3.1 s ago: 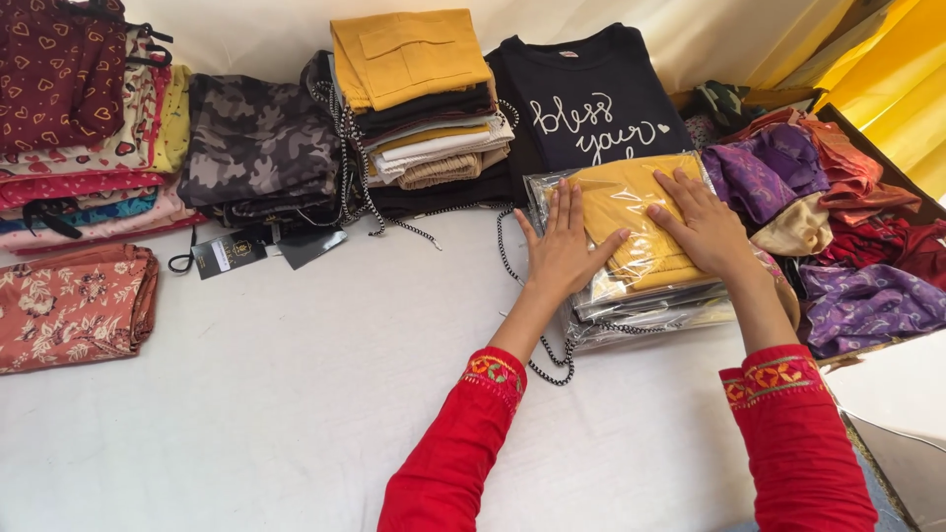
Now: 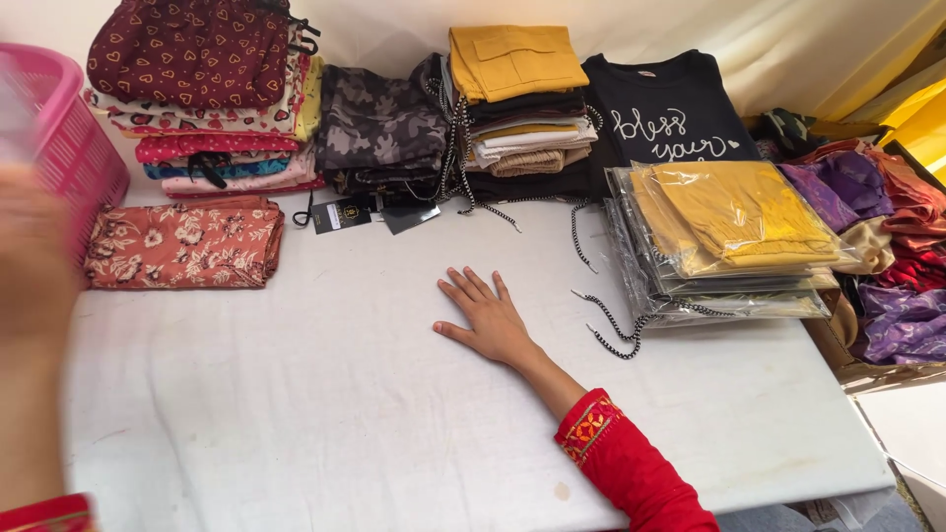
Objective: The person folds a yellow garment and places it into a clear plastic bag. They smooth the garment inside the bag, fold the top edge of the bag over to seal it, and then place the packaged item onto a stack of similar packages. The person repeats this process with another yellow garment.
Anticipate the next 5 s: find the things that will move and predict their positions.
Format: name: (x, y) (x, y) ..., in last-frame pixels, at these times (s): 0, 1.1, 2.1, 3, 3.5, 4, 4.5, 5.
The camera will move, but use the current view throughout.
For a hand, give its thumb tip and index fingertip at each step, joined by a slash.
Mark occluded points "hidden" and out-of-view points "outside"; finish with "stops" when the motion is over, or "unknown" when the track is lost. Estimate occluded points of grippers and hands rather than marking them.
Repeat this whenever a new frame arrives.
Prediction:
clear plastic bag: (15, 111) (379, 293) (427, 279) (432, 294) stops
left hand: (135, 183)/(98, 143) (482, 351)/(468, 301) (363, 353)/(338, 314) (361, 373)/(349, 340) (369, 370)/(355, 338) (365, 369)/(349, 339) (366, 375)/(358, 334) (369, 358)/(358, 327)
right hand: (433, 330)/(440, 283) (443, 329)/(445, 268) (480, 354)/(469, 305) (486, 360)/(477, 309) (486, 360)/(477, 306) (480, 358)/(473, 306) stops

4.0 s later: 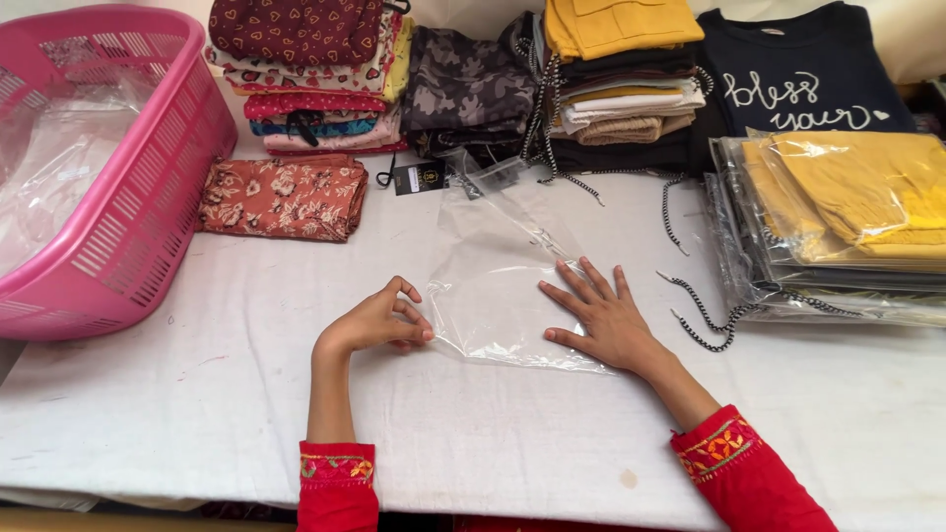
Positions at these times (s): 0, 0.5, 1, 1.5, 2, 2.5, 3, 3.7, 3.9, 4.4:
clear plastic bag: (500, 269) (501, 272) (495, 267) (500, 259) (506, 257) (506, 261) (504, 262) (500, 267) (508, 269) (380, 162)
left hand: (431, 334)/(418, 305) (432, 340)/(427, 301) (435, 324)/(428, 294) (415, 332)/(409, 316) (424, 330)/(423, 319) (396, 321)/(393, 326) (403, 338)/(394, 311) (440, 208)/(419, 209) (440, 203)/(439, 208) (495, 250)/(491, 236)
right hand: (545, 337)/(542, 285) (543, 339)/(541, 285) (542, 339)/(539, 284) (540, 337)/(538, 286) (541, 339)/(540, 286) (542, 338)/(547, 278) (539, 337)/(547, 277) (535, 343)/(541, 283) (550, 327)/(551, 277) (626, 277)/(595, 250)

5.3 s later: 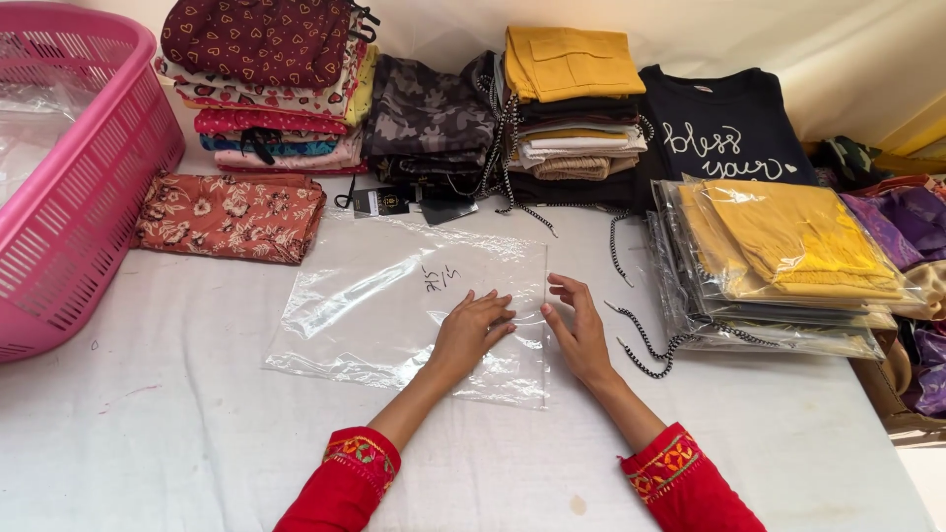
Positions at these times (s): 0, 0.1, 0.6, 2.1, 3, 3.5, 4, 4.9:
folded yellow drawstring garment: (572, 62) (572, 62) (572, 62) (578, 71) (520, 265) (532, 311) (529, 307) (531, 315)
left hand: (516, 330)/(512, 314) (513, 326)/(510, 315) (521, 321)/(522, 310) (528, 333)/(533, 310) (543, 373)/(586, 367) (487, 322)/(466, 285) (480, 321)/(454, 288) (490, 321)/(462, 288)
right hand: (544, 307)/(551, 277) (542, 309)/(549, 281) (557, 303)/(568, 278) (577, 102)/(560, 74) (568, 251)/(561, 248) (563, 301)/(587, 275) (519, 286)/(534, 244) (518, 295)/(532, 279)

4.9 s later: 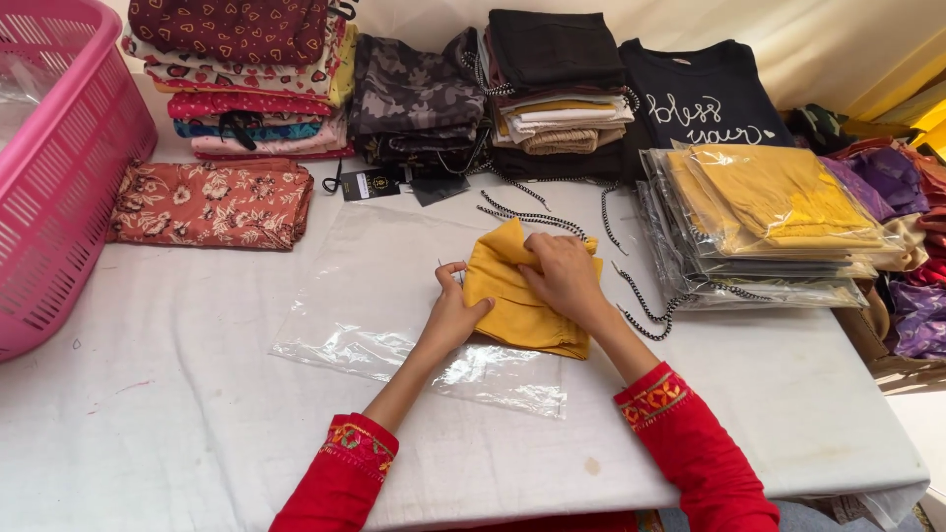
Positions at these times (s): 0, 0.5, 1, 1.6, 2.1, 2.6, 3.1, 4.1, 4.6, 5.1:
clear plastic bag: (426, 307) (426, 307) (426, 307) (420, 299) (412, 301) (399, 311) (409, 233) (406, 312) (404, 315) (411, 322)
folded yellow drawstring garment: (532, 290) (524, 295) (525, 289) (625, 250) (609, 262) (555, 317) (620, 258) (581, 280) (540, 296) (524, 298)
left hand: (491, 299)/(461, 269) (492, 310)/(453, 264) (496, 288)/(451, 255) (515, 319)/(522, 302) (514, 324)/(519, 295) (478, 246)/(473, 220) (462, 221)/(464, 204) (498, 292)/(503, 288) (479, 289)/(486, 278) (510, 305)/(507, 272)
right hand: (517, 271)/(530, 254) (506, 322)/(523, 263) (504, 310)/(518, 276) (613, 249)/(626, 225) (589, 265)/(613, 232) (540, 329)/(544, 294) (601, 247)/(619, 221) (568, 283)/(598, 264) (534, 325)/(520, 274) (509, 345)/(490, 301)

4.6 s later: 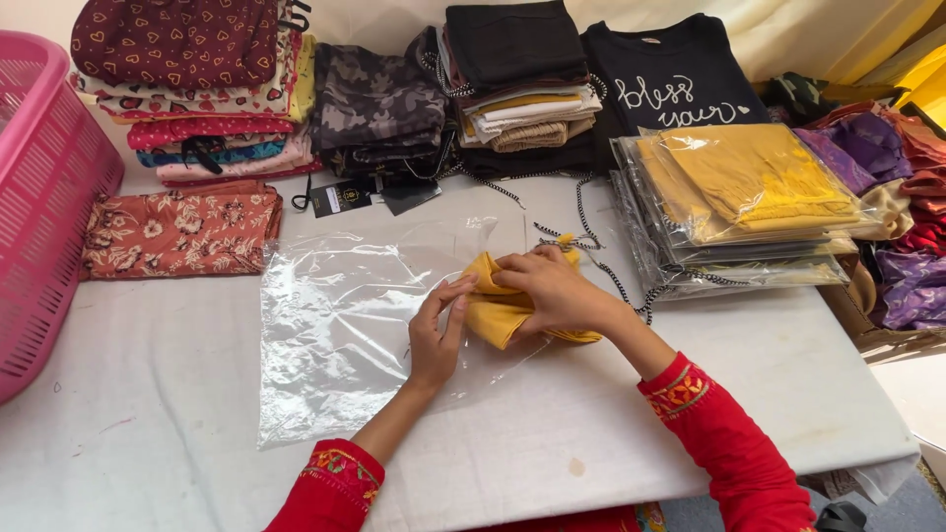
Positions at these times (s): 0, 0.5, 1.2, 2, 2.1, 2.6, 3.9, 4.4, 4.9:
clear plastic bag: (392, 325) (399, 332) (403, 336) (392, 330) (397, 327) (427, 319) (424, 334) (417, 328) (416, 328)
folded yellow drawstring garment: (525, 300) (510, 301) (460, 308) (341, 331) (341, 332) (388, 316) (366, 317) stops
left hand: (461, 298)/(468, 285) (494, 311)/(488, 278) (508, 330)/(487, 278) (539, 363)/(516, 298) (541, 365)/(517, 299) (562, 391)/(563, 340) (532, 356)/(508, 300) (539, 362)/(516, 302) (543, 366)/(520, 304)
right hand: (521, 329)/(503, 278) (498, 351)/(476, 307) (489, 345)/(461, 300) (414, 364)/(385, 303) (418, 368)/(380, 308) (469, 360)/(451, 299) (498, 294)/(490, 283) (465, 265)/(459, 256) (470, 348)/(458, 325)

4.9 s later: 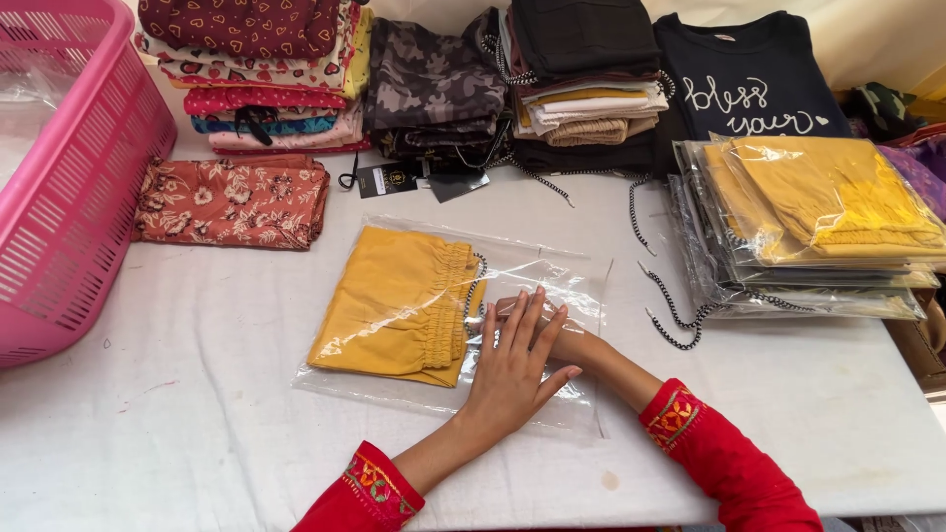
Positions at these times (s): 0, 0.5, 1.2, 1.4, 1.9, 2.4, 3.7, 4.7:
clear plastic bag: (452, 322) (454, 322) (442, 330) (461, 324) (473, 315) (469, 321) (451, 297) (466, 245)
folded yellow drawstring garment: (396, 304) (396, 304) (388, 302) (412, 292) (438, 285) (441, 283) (435, 275) (460, 226)
left hand: (579, 374)/(561, 307) (574, 366)/(575, 313) (574, 438)/(567, 366) (546, 417)/(549, 360) (427, 368)/(413, 302) (455, 467)/(476, 438) (411, 385)/(346, 340) (376, 288)/(277, 210)
right hand: (501, 346)/(490, 321) (563, 382)/(548, 364) (481, 302)/(466, 263) (501, 303)/(496, 259) (549, 342)/(554, 299) (574, 328)/(565, 294) (551, 276)/(553, 286) (563, 254)/(564, 200)

